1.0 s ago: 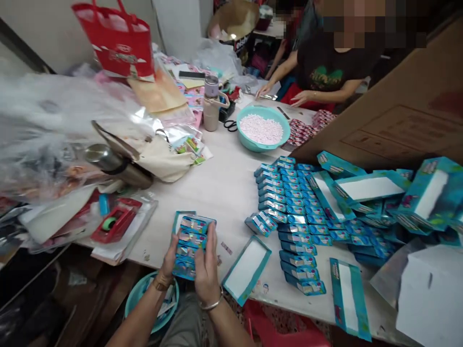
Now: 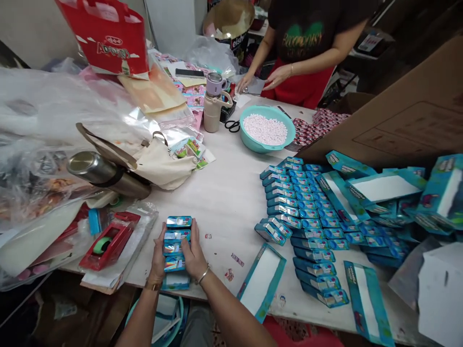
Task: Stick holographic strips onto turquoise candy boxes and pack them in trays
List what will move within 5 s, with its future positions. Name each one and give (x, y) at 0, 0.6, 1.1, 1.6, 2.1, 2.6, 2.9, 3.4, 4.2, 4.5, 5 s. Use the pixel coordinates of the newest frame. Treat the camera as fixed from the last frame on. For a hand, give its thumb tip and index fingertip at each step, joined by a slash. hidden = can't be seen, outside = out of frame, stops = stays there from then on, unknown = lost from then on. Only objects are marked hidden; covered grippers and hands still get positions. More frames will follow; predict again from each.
row of four turquoise candy boxes: (176, 242) (182, 240) (183, 240) (183, 240) (183, 240) (183, 240) (183, 240) (183, 238) (184, 226) (158, 225) (156, 231)
pair of turquoise candy boxes: (273, 230) (273, 230) (273, 230) (271, 230) (249, 243) (186, 276) (181, 273) (184, 270) (186, 259) (145, 262) (142, 268)
turquoise cardboard tray: (176, 265) (176, 265) (176, 265) (176, 265) (176, 265) (186, 266) (181, 263) (183, 261) (185, 246) (152, 247) (157, 249)
turquoise cardboard tray: (261, 281) (261, 281) (261, 281) (261, 281) (261, 281) (261, 281) (261, 281) (261, 281) (261, 281) (261, 281) (266, 271)
left hand: (156, 234)/(169, 223) (154, 241)/(173, 229) (238, 276)/(227, 246) (229, 299)/(219, 288) (166, 302)/(158, 291) (170, 296)/(170, 274) (173, 298)/(167, 273) (182, 285)/(171, 265) (191, 276)/(176, 255) unknown
right hand: (183, 239)/(194, 220) (187, 257)/(200, 229) (260, 248)/(273, 232) (274, 238)/(288, 227) (250, 266)/(256, 235) (190, 302)/(179, 277) (187, 295)/(175, 269) (191, 285)/(174, 260) unknown

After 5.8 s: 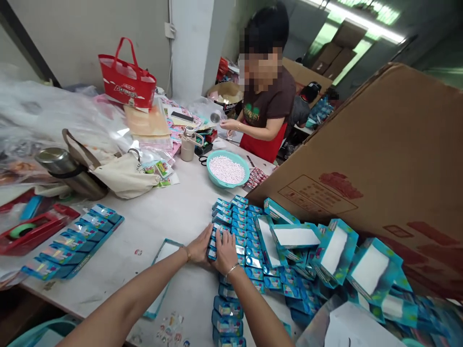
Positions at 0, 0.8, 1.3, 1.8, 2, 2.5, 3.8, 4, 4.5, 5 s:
turquoise cardboard tray: (162, 275) (162, 275) (162, 275) (162, 275) (162, 275) (162, 275) (156, 278) (154, 285) (140, 296) (129, 307)
row of four turquoise candy boxes: (218, 243) (211, 252) (211, 258) (194, 259) (170, 267) (158, 265) (163, 253) (165, 257) (157, 266) (157, 266)
pair of turquoise candy boxes: (221, 214) (221, 214) (221, 214) (221, 214) (221, 214) (221, 214) (216, 217) (206, 244) (191, 287) (127, 325)
single turquoise candy box: hidden hidden hidden hidden hidden hidden (219, 207) (210, 232) (202, 259) (196, 265)
left hand: (211, 262)/(214, 225) (213, 272)/(201, 243) (214, 276)/(199, 243) (193, 280)/(177, 244) (164, 295)/(156, 246) (149, 292)/(150, 251) (156, 272)/(157, 250) (152, 274)/(155, 251) (129, 296)/(140, 271) (119, 312)/(133, 290)
right hand: (213, 258)/(218, 230) (211, 278)/(209, 233) (200, 257)/(208, 231) (190, 243)/(195, 234) (169, 248)/(174, 237) (159, 250)/(171, 240) (218, 223)/(218, 200) (210, 249)/(209, 221) (192, 308)/(194, 277) outside/(123, 315)

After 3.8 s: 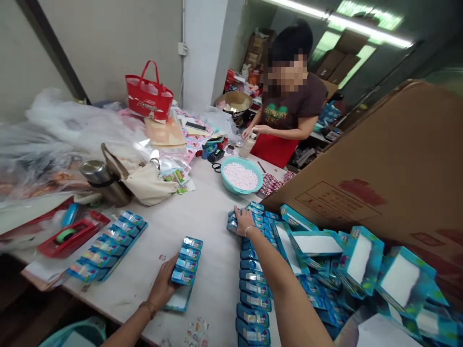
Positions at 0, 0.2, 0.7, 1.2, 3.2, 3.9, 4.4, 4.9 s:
turquoise cardboard tray: (182, 284) (183, 290) (174, 297) (175, 302) (119, 269) (135, 269) stops
row of four turquoise candy boxes: (187, 260) (189, 264) (182, 273) (182, 273) (132, 248) (139, 249) stops
pair of turquoise candy boxes: (234, 224) (226, 251) (216, 294) (164, 328) (106, 281) (109, 283) stops
single turquoise candy box: (235, 214) (228, 240) (223, 267) (217, 273) stops
turquoise cardboard tray: (360, 260) (360, 260) (360, 260) (360, 260) (360, 260) (360, 260) (360, 260) (380, 252)
left hand: (182, 279)/(181, 256) (178, 281)/(180, 257) (157, 302)/(166, 277) (150, 318)/(161, 297) (117, 301)/(117, 280) unknown
right hand: (237, 230)/(236, 208) (231, 257)/(229, 228) (220, 317)/(219, 285) outside/(160, 321) (126, 268)/(148, 259) outside (383, 293)/(373, 290) (383, 281)/(373, 281)

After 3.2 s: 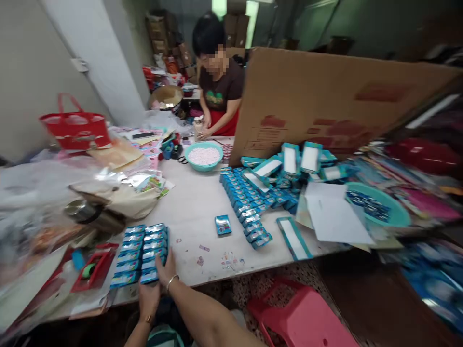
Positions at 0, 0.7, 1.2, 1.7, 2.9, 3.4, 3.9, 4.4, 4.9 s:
turquoise cardboard tray: (155, 258) (166, 251) stops
single turquoise candy box: (223, 226) (223, 226) (223, 226) (223, 226) (241, 262) (270, 257) (273, 255) (216, 274) (211, 264)
turquoise cardboard tray: (290, 159) (290, 159) (290, 159) (297, 151) (213, 257) stops
row of three turquoise candy boxes: (258, 236) (258, 236) (258, 236) (258, 236) (258, 236) (258, 236) (264, 238) (208, 251) (204, 246)
right hand: (160, 255)/(172, 244) (315, 207)/(312, 212) (309, 171)/(307, 174) (300, 163)/(299, 167) (246, 261)/(236, 253) (281, 243)/(279, 239) unknown

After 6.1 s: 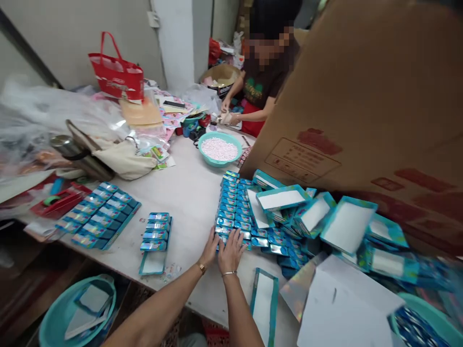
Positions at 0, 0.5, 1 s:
pair of turquoise candy boxes: (224, 234) (215, 242) (171, 278)
left hand: (217, 231)/(214, 223) (210, 235)/(211, 229) (159, 271)/(168, 258)
right hand: (222, 238)/(233, 229) (213, 243)/(220, 231) (173, 281)/(180, 268)

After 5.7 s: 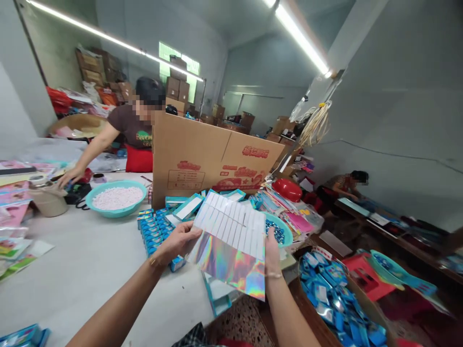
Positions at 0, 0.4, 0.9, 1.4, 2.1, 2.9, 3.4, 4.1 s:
holographic strip sheet: (229, 239) (215, 240) (201, 256) (178, 279) (185, 278) (192, 263) (183, 274) (177, 273)
white-backed holographic sheets: (233, 265) (247, 250) (253, 243) stops
left hand: (204, 232)/(205, 232) (167, 221)/(187, 221) unknown
right hand: (272, 229)/(252, 228) (239, 247)/(239, 244) (202, 264)/(199, 248) (196, 237)/(189, 232) (208, 253)/(206, 250) (210, 247)/(207, 253) (214, 251)/(209, 242) (199, 253)/(194, 241)

